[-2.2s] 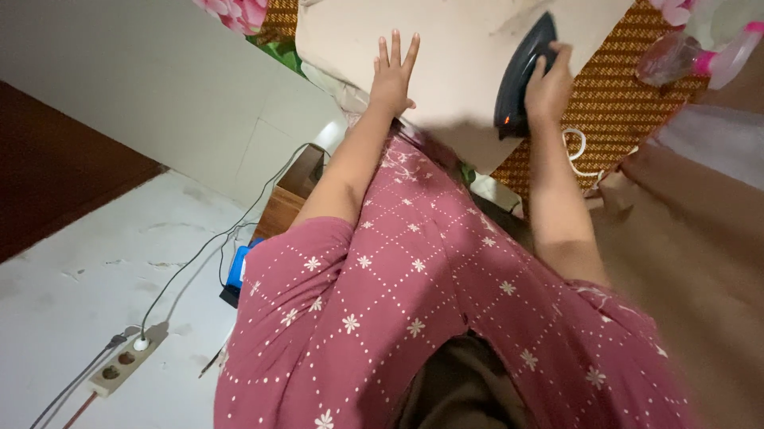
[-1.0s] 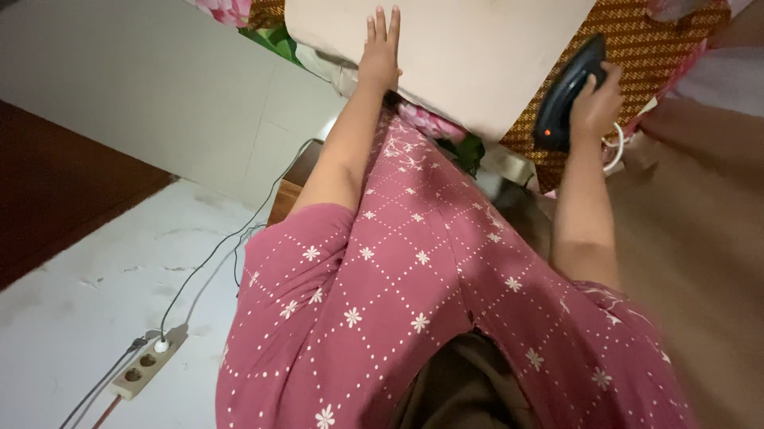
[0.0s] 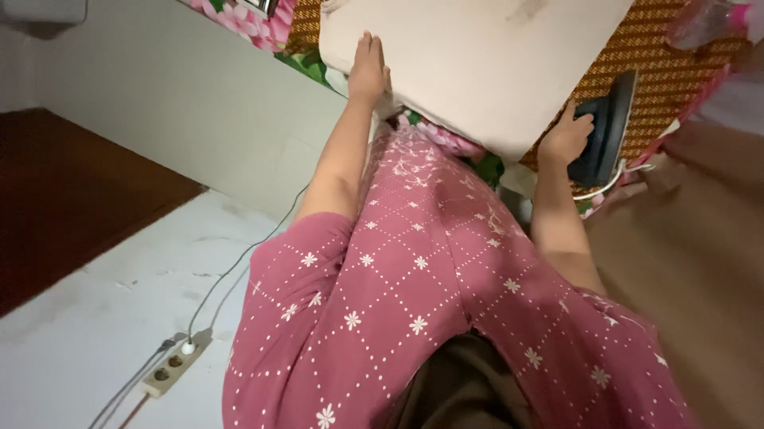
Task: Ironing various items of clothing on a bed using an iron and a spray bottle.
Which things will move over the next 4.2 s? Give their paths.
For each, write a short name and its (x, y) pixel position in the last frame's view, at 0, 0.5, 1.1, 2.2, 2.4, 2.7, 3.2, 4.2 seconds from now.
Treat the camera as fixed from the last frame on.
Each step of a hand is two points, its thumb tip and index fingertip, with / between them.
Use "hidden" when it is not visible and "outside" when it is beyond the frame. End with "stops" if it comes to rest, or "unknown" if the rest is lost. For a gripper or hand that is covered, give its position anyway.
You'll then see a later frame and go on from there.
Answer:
dark clothes iron: (605, 129) (687, 134) stops
beige long-sleeved shirt: (483, 62) (503, 60) (503, 52) (514, 44) (514, 48) (510, 49) (523, 50) (517, 41)
left hand: (384, 68)/(375, 34) (373, 56)/(355, 17) (382, 39)/(379, 29) unknown
right hand: (566, 115)/(579, 103) (566, 111)/(596, 95) (572, 99)/(608, 96) (661, 34)/(665, 26) (613, 59)/(640, 44) (576, 83)/(597, 73) (466, 84)/(468, 88) (483, 68)/(472, 68)

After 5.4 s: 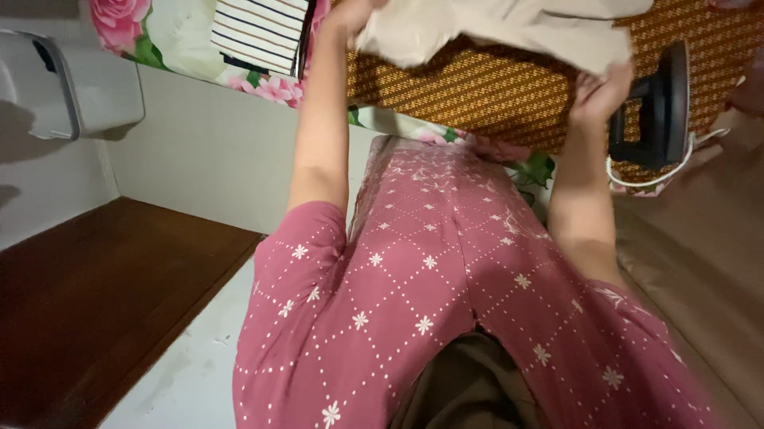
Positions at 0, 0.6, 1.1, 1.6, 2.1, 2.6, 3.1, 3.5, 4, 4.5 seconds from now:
beige long-sleeved shirt: (501, 24) (498, 45) (513, 49) (512, 38) (509, 21) (520, 28) (518, 24) (526, 27) (518, 31) (485, 30)
left hand: outside (393, 30)/(353, 3) outside unknown
right hand: (618, 58)/(619, 44) (597, 57)/(609, 52) (665, 23)/(682, 13) (633, 31)/(668, 8) (609, 90)/(605, 93) (638, 71)/(642, 78) (619, 69)/(626, 72) (630, 66)/(639, 67) (616, 83)/(622, 91) (582, 95)/(607, 76)

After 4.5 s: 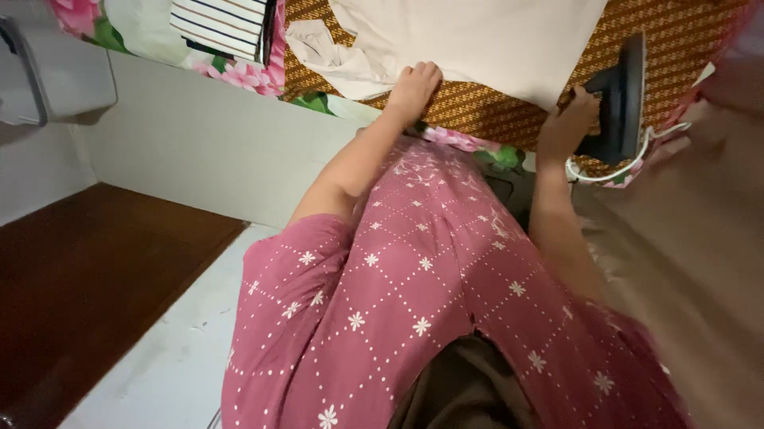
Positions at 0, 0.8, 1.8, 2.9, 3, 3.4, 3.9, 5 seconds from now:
dark clothes iron: (615, 102) (575, 93) (497, 100) (493, 107) (493, 105) (454, 80) (471, 104) (474, 68)
beige long-sleeved shirt: (472, 42) (433, 60) stops
left hand: (425, 90)/(436, 69) (417, 94)/(423, 78) (402, 90)/(405, 85) (392, 88)/(395, 84) (393, 87)/(395, 84) (392, 87)/(394, 85) (391, 87)/(392, 83) (431, 92)/(427, 56)
right hand: (558, 102)/(582, 85) (585, 94)/(605, 94) (501, 103)/(531, 97) (491, 115)/(519, 108) (491, 113)/(518, 107) (449, 87)/(470, 76) (466, 116)/(488, 103) (476, 64)/(501, 57)

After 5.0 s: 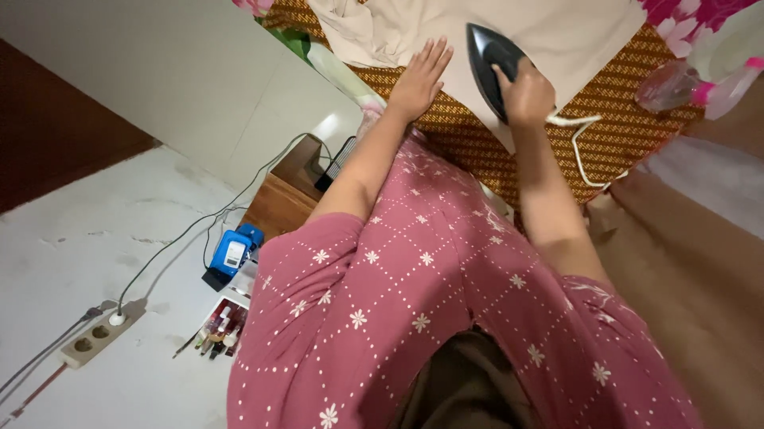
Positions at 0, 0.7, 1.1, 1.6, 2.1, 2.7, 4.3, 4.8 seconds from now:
dark clothes iron: (499, 72) (547, 115) (555, 111) (604, 128) (546, 162) (515, 166) stops
beige long-sleeved shirt: (513, 26) (513, 26) (513, 26) (513, 26) (460, 89) (380, 94) (421, 68) (398, 46)
left hand: (442, 80)/(451, 42) (435, 87)/(449, 50) (434, 88)/(447, 50) (425, 84)/(443, 53) (341, 36)/(347, 9) (328, 31)/(323, 21) unknown
right hand: (496, 68)/(519, 69) (549, 111)/(572, 122) (554, 102)/(573, 120) (580, 122)/(601, 132) (515, 151)/(530, 153) (454, 135)/(459, 129) (444, 94)/(457, 64) (463, 127)/(470, 140)

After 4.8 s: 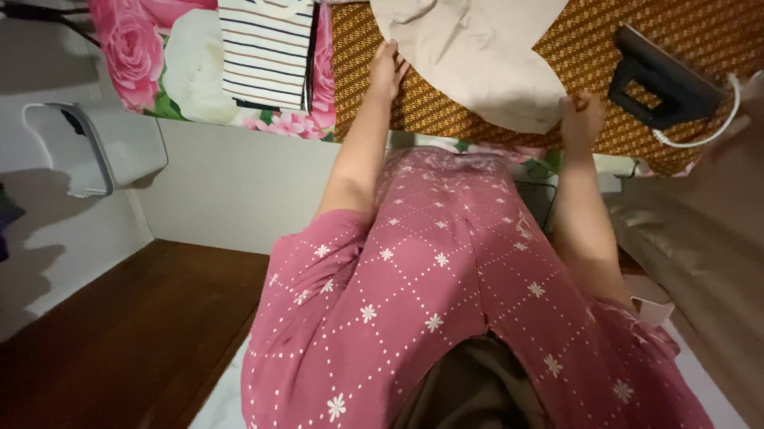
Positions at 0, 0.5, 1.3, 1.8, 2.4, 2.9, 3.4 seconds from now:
beige long-sleeved shirt: (477, 54) (472, 54) (468, 51) (469, 59) (466, 54) (477, 61) (455, 62)
left hand: (395, 36)/(395, 30) (390, 35)/(392, 36) (391, 49)/(385, 54) (380, 38)/(379, 38) (410, 17)/(410, 6) unknown
right hand: (569, 100)/(584, 108) (574, 100)/(585, 102) (539, 48)/(552, 38) outside (551, 81)/(562, 74) (563, 116)/(577, 119) (572, 108)/(592, 88)

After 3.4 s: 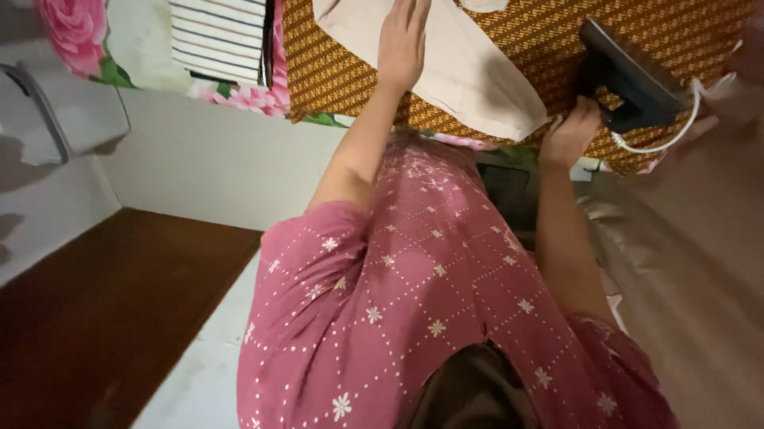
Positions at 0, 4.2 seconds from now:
dark clothes iron: (629, 79) (468, 55)
left hand: (419, 29)/outside (375, 45)/(376, 56)
right hand: (560, 113)/(581, 95) (455, 37)/(482, 28)

